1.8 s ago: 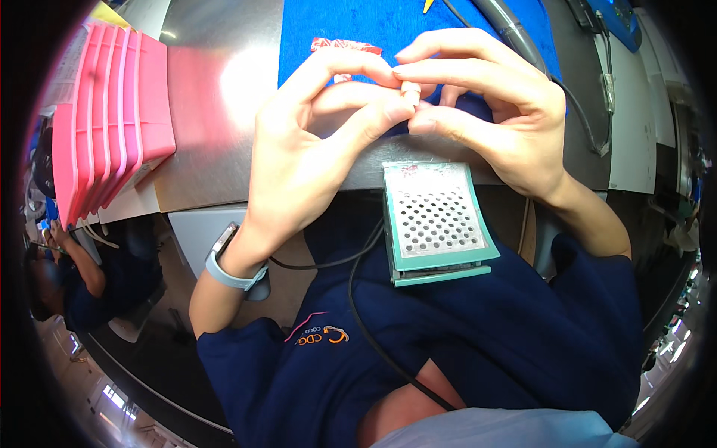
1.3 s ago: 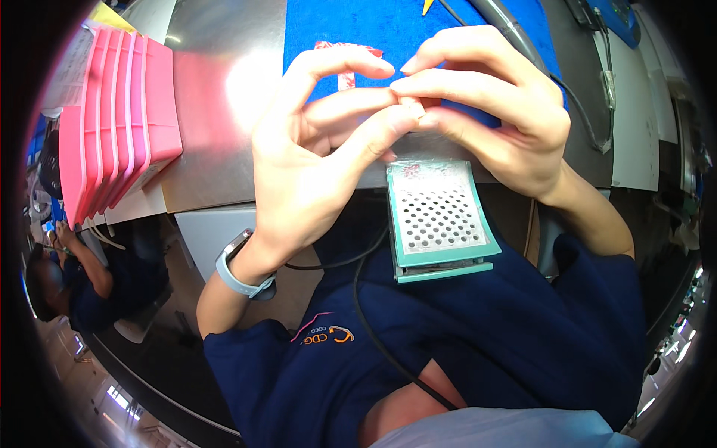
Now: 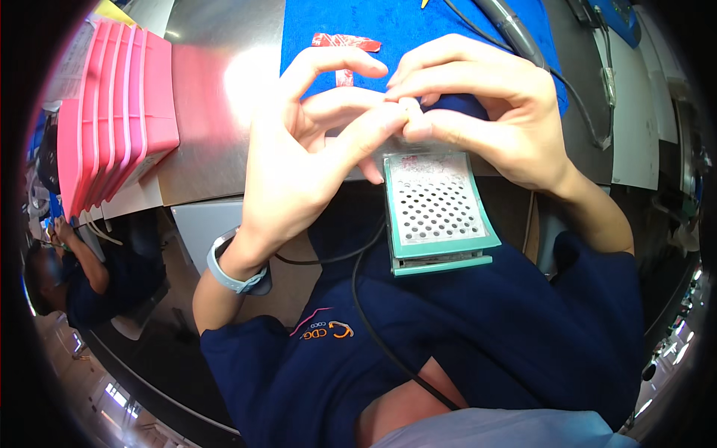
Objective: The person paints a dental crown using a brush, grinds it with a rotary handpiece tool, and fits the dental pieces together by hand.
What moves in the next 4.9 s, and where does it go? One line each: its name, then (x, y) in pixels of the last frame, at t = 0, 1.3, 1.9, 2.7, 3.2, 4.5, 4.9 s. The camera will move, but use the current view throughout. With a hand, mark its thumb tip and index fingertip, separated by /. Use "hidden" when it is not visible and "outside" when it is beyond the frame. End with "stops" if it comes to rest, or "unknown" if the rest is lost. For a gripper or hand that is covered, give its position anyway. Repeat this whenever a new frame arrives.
small ivory dental crown: (410, 106) (419, 56) (403, 84) (442, 72) (450, 48) (415, 100) (387, 90)
small tooth die with red base: hidden (419, 68) (391, 86) (367, 99) (350, 64) hidden hidden
gray rotary handpiece: (511, 29) (511, 29) (511, 29) (511, 29) (511, 29) (511, 29) (496, 7)
left hand: (391, 125)/(376, 62) (400, 98)/(389, 47) (388, 106)/(379, 77) (351, 108)/(353, 77) (341, 80)/(329, 52) (388, 120)/(391, 78) (381, 109)/(378, 66)
right hand: (424, 126)/(403, 94) (426, 75)/(412, 50) (421, 100)/(405, 74) (454, 88)/(444, 65) (469, 49)/(431, 40) (429, 73)/(390, 108) (486, 18)/(524, 25)

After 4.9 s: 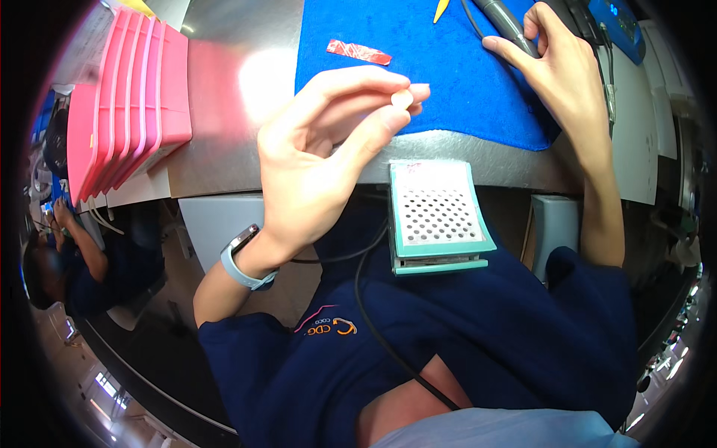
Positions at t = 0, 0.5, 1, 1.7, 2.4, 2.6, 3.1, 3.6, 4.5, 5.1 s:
small ivory dental crown: (401, 100) (402, 104) (391, 105) (399, 120) (398, 120) (398, 120) (400, 122) (400, 121) (404, 123) (404, 125)
gray rotary handpiece: (506, 25) (611, 40) (536, 96) (536, 140) (537, 141) (538, 142) (543, 137) stops
left hand: (394, 117)/(394, 77) (388, 122)/(385, 84) (388, 128)/(378, 94) (395, 135)/(389, 113) (394, 135)/(388, 111) (395, 136)/(389, 113) (394, 135)/(386, 114) (393, 136)/(389, 114) stops
right hand: (496, 34)/(531, 43) (610, 2)/(588, 17) (510, 88)/(447, 76) (467, 142)/(431, 118) (462, 140)/(427, 120) (462, 139)/(428, 122) (463, 137)/(426, 119) (464, 136)/(429, 120) (471, 133)/(431, 117) unknown

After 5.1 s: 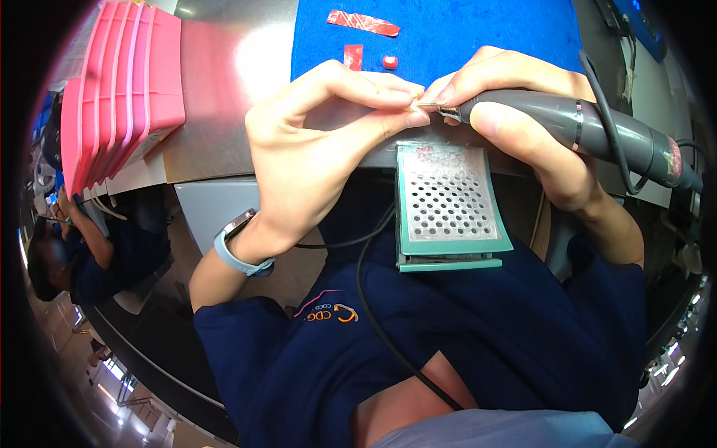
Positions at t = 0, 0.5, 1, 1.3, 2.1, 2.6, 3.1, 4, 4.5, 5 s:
gray rotary handpiece: (572, 123) (574, 121) (571, 119) (570, 119) (568, 127) (568, 134) (573, 126) (564, 137) (568, 128) (570, 139)

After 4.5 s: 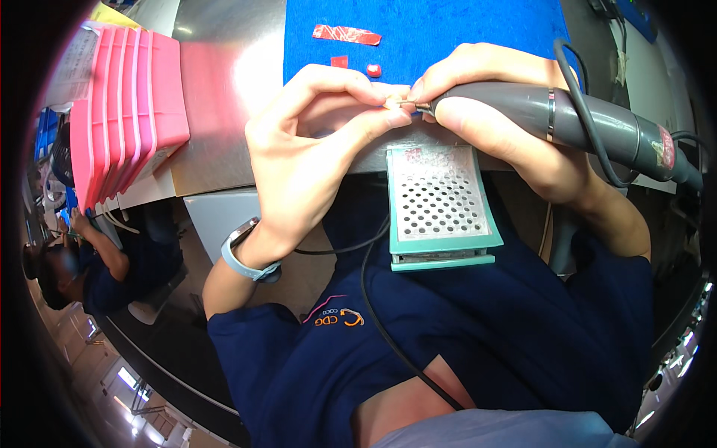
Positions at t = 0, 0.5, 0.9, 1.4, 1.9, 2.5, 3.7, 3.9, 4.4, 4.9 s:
small ivory dental crown: (393, 104) (393, 106) (396, 103) (315, 34) hidden hidden hidden (430, 77) (420, 104) (420, 107)
small tooth die with red base: (374, 69) (374, 69) (374, 69) (374, 69) (374, 69) (374, 69) (361, 69) (402, 91) (404, 118) (403, 121)
gray rotary handpiece: (549, 116) (550, 127) (553, 114) (566, 26) (492, 8) stops
left hand: (389, 119)/(375, 90) (388, 120)/(375, 97) (391, 120)/(376, 94) (273, 42)/(274, 17) (381, 111)/(402, 86) (369, 84)/(357, 53) (369, 85)/(359, 62) (386, 103)/(382, 80) (396, 127)/(389, 108) (405, 135)/(391, 113)
right hand: (460, 112)/(422, 100) (461, 120)/(424, 109) (468, 111)/(427, 96) (525, 2)/(555, 46) (445, 81)/(403, 78) (454, 38)/(431, 48) (445, 78)/(430, 52) (441, 89)/(430, 60) (430, 125)/(412, 94) (436, 125)/(415, 94)

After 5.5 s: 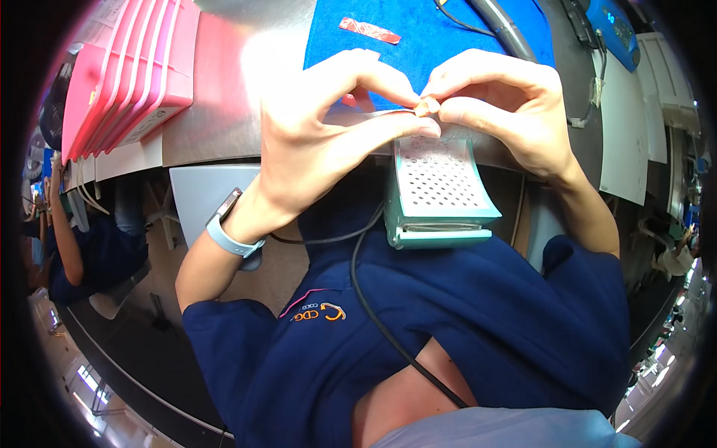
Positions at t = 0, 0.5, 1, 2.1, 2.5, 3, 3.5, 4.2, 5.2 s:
small ivory dental crown: (431, 104) (444, 88) (430, 102) (418, 90) hidden hidden hidden (404, 63) (387, 60)
left hand: (416, 123)/(412, 100) (411, 118)/(408, 92) (412, 121)/(410, 96) (379, 77)/(392, 26) (336, 45)/(341, 16) (314, 47)/(338, 25) (321, 49)/(341, 27) (396, 89)/(401, 67) (379, 73)/(383, 40)
right hand: (447, 115)/(433, 91) (452, 99)/(436, 78) (442, 102)/(423, 92) (424, 96)/(426, 79) (433, 49)/(430, 41) (429, 34)/(431, 22) (427, 49)/(434, 41) (432, 78)/(419, 54) (442, 61)/(435, 47)

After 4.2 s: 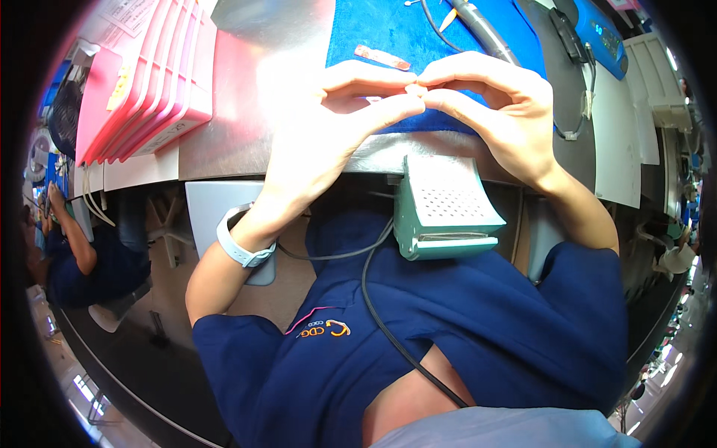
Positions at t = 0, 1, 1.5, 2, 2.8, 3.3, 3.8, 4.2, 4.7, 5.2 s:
small ivory dental crown: (414, 90) (401, 87) (404, 87) (400, 79) (391, 88) (403, 100) stops
gray rotary handpiece: (485, 34) (485, 34) (485, 34) (485, 34) (547, 54) (515, 84) (524, 101) (525, 104) stops
left hand: (409, 113)/(411, 93) (395, 99)/(397, 69) (402, 106)/(397, 80) (399, 92)/(397, 71) (386, 100)/(378, 76) (396, 115)/(387, 89) (397, 116)/(390, 90) stops
right hand: (439, 102)/(427, 80) (446, 86)/(439, 73) (450, 86)/(443, 69) (456, 77)/(456, 64) (564, 19)/(526, 28) (489, 82)/(432, 80) (470, 113)/(429, 87) (473, 115)/(430, 93) stops

